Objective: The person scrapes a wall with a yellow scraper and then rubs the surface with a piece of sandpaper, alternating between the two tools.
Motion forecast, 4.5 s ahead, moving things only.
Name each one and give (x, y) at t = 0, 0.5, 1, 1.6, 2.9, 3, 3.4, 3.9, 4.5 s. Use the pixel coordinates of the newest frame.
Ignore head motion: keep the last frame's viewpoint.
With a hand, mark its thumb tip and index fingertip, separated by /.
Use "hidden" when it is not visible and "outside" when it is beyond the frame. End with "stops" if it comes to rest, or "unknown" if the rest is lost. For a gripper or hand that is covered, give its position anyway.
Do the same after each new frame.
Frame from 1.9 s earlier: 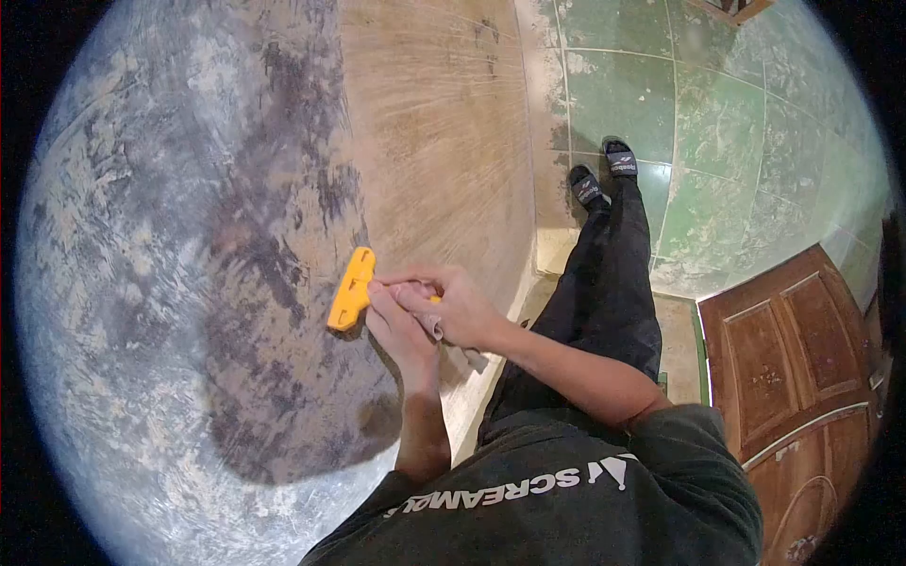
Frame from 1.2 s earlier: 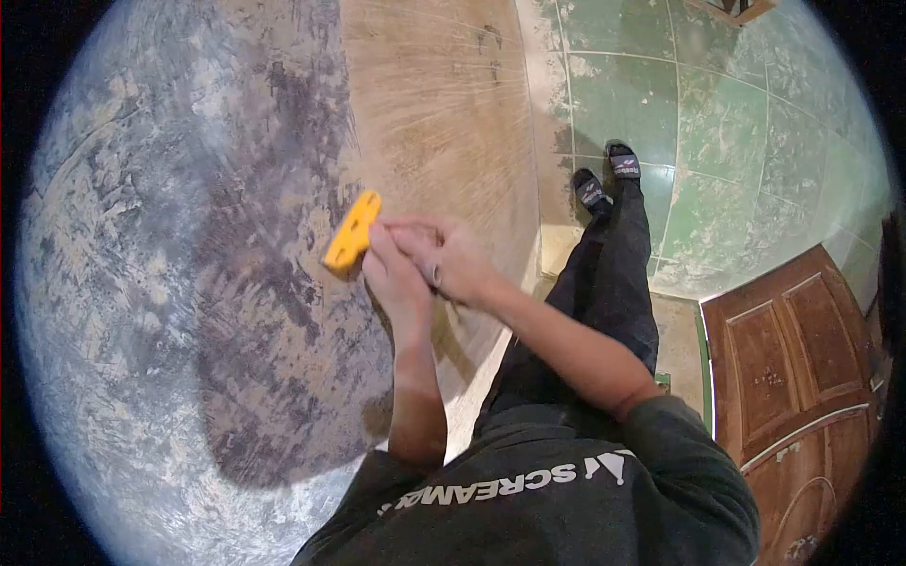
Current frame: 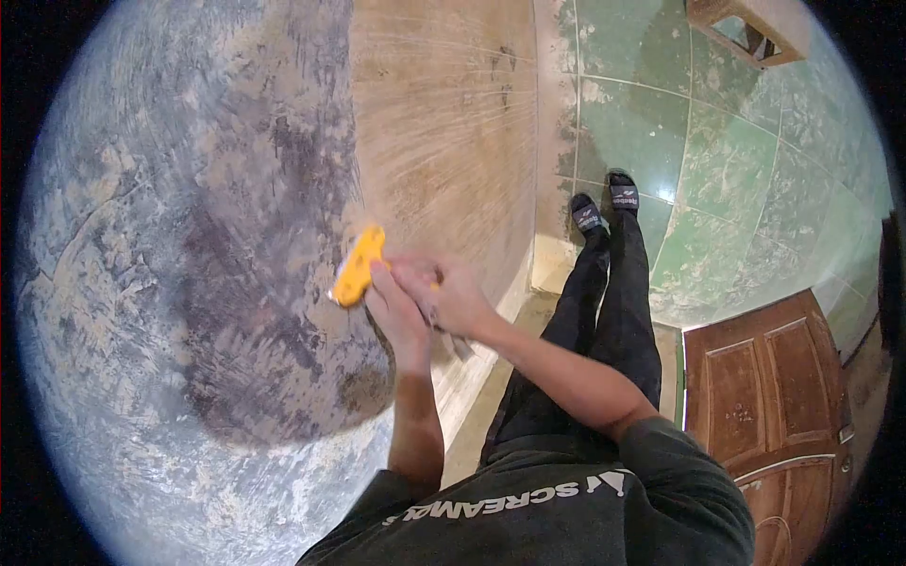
yellow scraper: (365, 267) (365, 270) (364, 270) (365, 250) (344, 141) (350, 172) (377, 26) (620, 224) (555, 282)
piece of sandpaper: (456, 341) (461, 339) (459, 339) (443, 311) hidden hidden (466, 102) (735, 301) (713, 369)
left hand: (372, 260)/(414, 270) (368, 263)/(406, 263) (366, 260)/(409, 267) (371, 242)/(410, 255) (360, 133)/(404, 148) (367, 149)/(404, 161) (381, 15)/(419, 33) (646, 222)/(654, 209) (531, 411)/(594, 389)
right hand: (401, 271)/(389, 260) (396, 272)/(392, 263) (394, 263)/(387, 254) (398, 252)/(390, 245) (388, 139)/(377, 139) (385, 166)/(376, 165) (420, 18)/(406, 30) (653, 273)/(625, 202) (614, 334)/(596, 316)

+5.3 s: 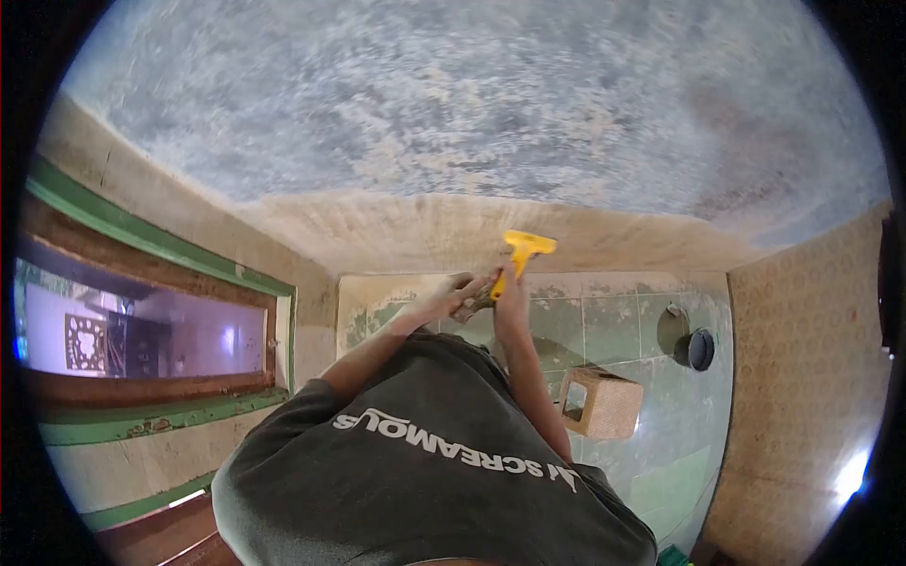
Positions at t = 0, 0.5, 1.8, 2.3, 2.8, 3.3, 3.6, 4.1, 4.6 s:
yellow scraper: (521, 256) (458, 248) (439, 280) (547, 354) (560, 298) (621, 322) (602, 319) (605, 346) (619, 376)
piece of sandpaper: (474, 300) (392, 279) (305, 197) (291, 200) (293, 192) (313, 195) (473, 185) (431, 180) (292, 157)
left hand: (484, 280)/(485, 296) (383, 261)/(395, 273) (310, 196)/(292, 198) (314, 206)/(294, 195) (329, 202)/(309, 189) (343, 197)/(321, 193) (456, 206)/(438, 182) (445, 191)/(421, 173) (323, 171)/(302, 159)
right hand: (509, 264)/(496, 271) (444, 252)/(436, 257) (435, 281)/(429, 286) (542, 347)/(532, 349) (555, 294)/(548, 297) (611, 319)/(605, 321) (600, 317)/(594, 317) (604, 338)/(598, 339) (614, 370)/(607, 369)

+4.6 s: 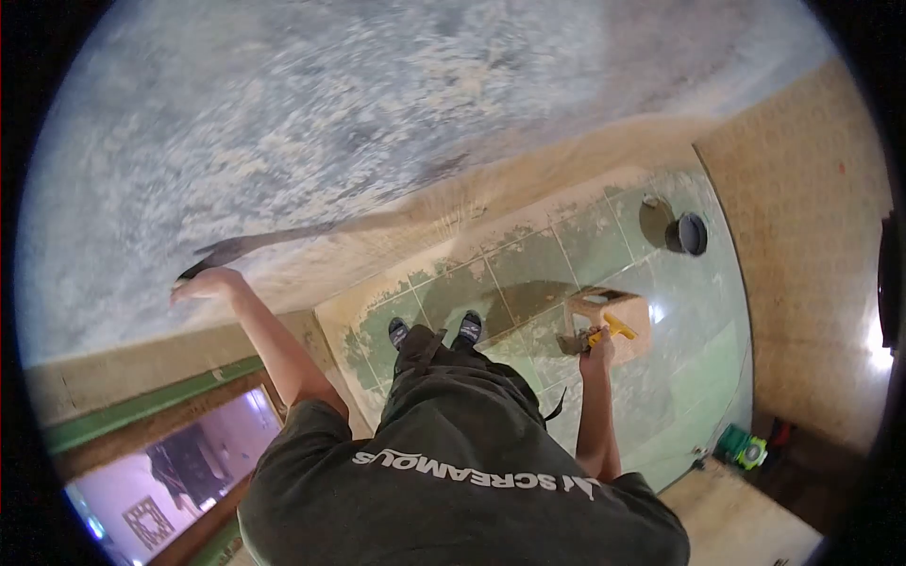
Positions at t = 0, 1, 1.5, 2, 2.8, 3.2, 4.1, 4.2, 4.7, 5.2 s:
yellow scraper: (612, 328) (557, 352) (546, 337) (517, 299) (356, 238) (341, 227) (346, 215) (346, 215) (353, 211) (346, 222)
piece of sandpaper: (187, 282) (410, 186) (467, 165) (489, 145) (255, 154) hidden hidden hidden hidden hidden
left hand: (220, 275)/(196, 277) (380, 225)/(414, 192) (438, 187)/(460, 173) (444, 173)/(472, 161) (256, 189)/(264, 186) (297, 252)/(298, 250) (348, 217)/(354, 231) (349, 217)/(354, 230) (344, 215)/(345, 233) (339, 218)/(344, 237)
right hand: (604, 323)/(596, 325) (555, 345)/(545, 342) (543, 342)/(534, 335) (514, 316)/(516, 307) (347, 258)/(367, 240) (331, 247)/(350, 230) (334, 239)/(351, 222) (334, 239)/(350, 221) (338, 242)/(358, 223) (337, 246)/(352, 228)

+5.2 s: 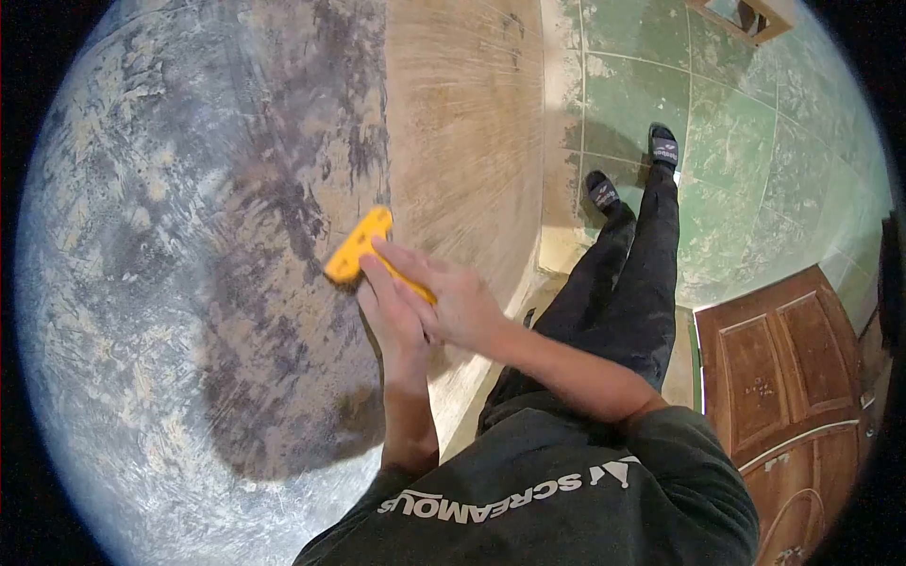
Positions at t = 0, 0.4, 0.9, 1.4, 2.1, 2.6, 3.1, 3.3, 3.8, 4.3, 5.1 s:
yellow scraper: (369, 252) (368, 255) (372, 262) (374, 266) (373, 252) (370, 266) (370, 218) (368, 242) (375, 241) (380, 212) (367, 238)
left hand: (356, 262)/(405, 257) (357, 260)/(405, 253) (363, 265)/(407, 255) (365, 271)/(408, 259) (364, 257)/(405, 245) (355, 269)/(398, 251) (359, 233)/(399, 219) (355, 249)/(400, 232) (361, 239)/(399, 227) (370, 223)/(409, 222) (355, 228)/(399, 219)
right hand: (400, 288)/(383, 247) (399, 292)/(382, 246) (402, 294)/(383, 250) (407, 298)/(389, 258) (406, 284)/(388, 243) (404, 296)/(386, 257) (402, 257)/(387, 218) (401, 273)/(385, 234) (405, 270)/(392, 229) (408, 250)/(397, 212) (398, 259)/(386, 218)

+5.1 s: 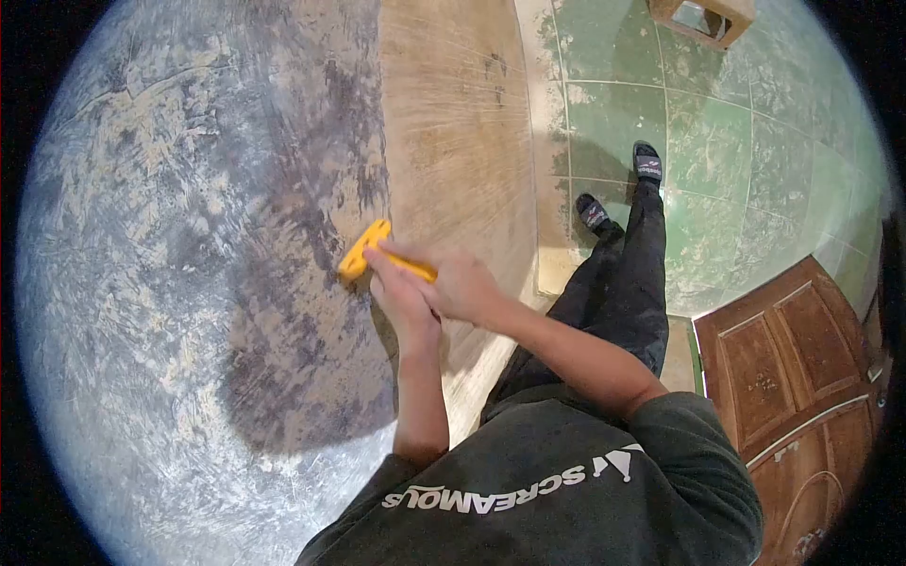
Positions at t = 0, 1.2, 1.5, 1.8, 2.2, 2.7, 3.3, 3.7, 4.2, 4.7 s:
yellow scraper: (374, 253) (368, 290) (358, 290) (361, 254) (373, 268) (366, 199) (311, 202) (296, 95) (287, 110) (281, 102)
left hand: (364, 245)/(399, 239) (354, 295)/(388, 273) (346, 298)/(381, 275) (350, 256)/(384, 238) (361, 271)/(393, 250) (353, 202)/(388, 192) (304, 202)/(344, 184) (290, 105)/(325, 108) (279, 113)/(319, 114) (274, 97)/(314, 99)
right hand: (397, 267)/(388, 237) (395, 315)/(381, 284) (385, 319)/(370, 287) (384, 277)/(375, 247) (404, 287)/(392, 256) (388, 220)/(382, 192) (338, 229)/(327, 187) (319, 115)/(309, 79) (308, 128)/(304, 96) (303, 115)/(301, 85)

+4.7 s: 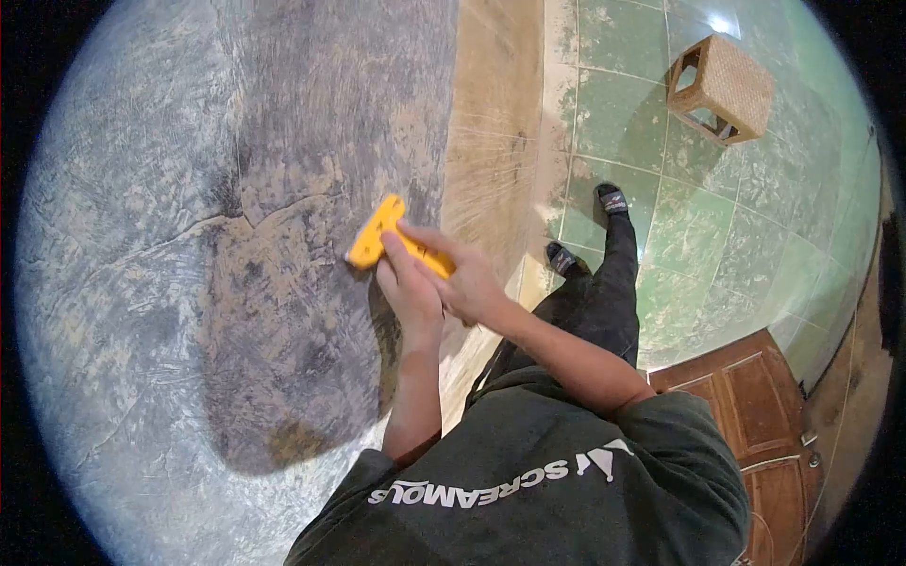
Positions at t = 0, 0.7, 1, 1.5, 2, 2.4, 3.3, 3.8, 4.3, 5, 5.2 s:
yellow scraper: (386, 236) (390, 233) (383, 250) (384, 200) (398, 194) (420, 148) (411, 166) (415, 136) (422, 127) (426, 125) (419, 144)
left hand: (385, 236)/(406, 227) (384, 242)/(409, 234) (377, 251)/(403, 239) (375, 210)/(399, 200) (391, 186)/(422, 189) (421, 151)/(439, 164) (406, 158)/(426, 162) (408, 133)/(432, 140) (415, 120)/(435, 132) (420, 123)/(439, 133) (414, 134)/(432, 142)
right hand: (414, 265)/(407, 228) (416, 266)/(410, 231) (411, 278)/(404, 242) (407, 238)/(402, 200) (417, 213)/(415, 181) (438, 178)/(438, 153) (438, 182)/(433, 158) (435, 158)/(430, 139) (445, 143)/(441, 126) (447, 140)/(442, 129) (440, 159)/(439, 140)

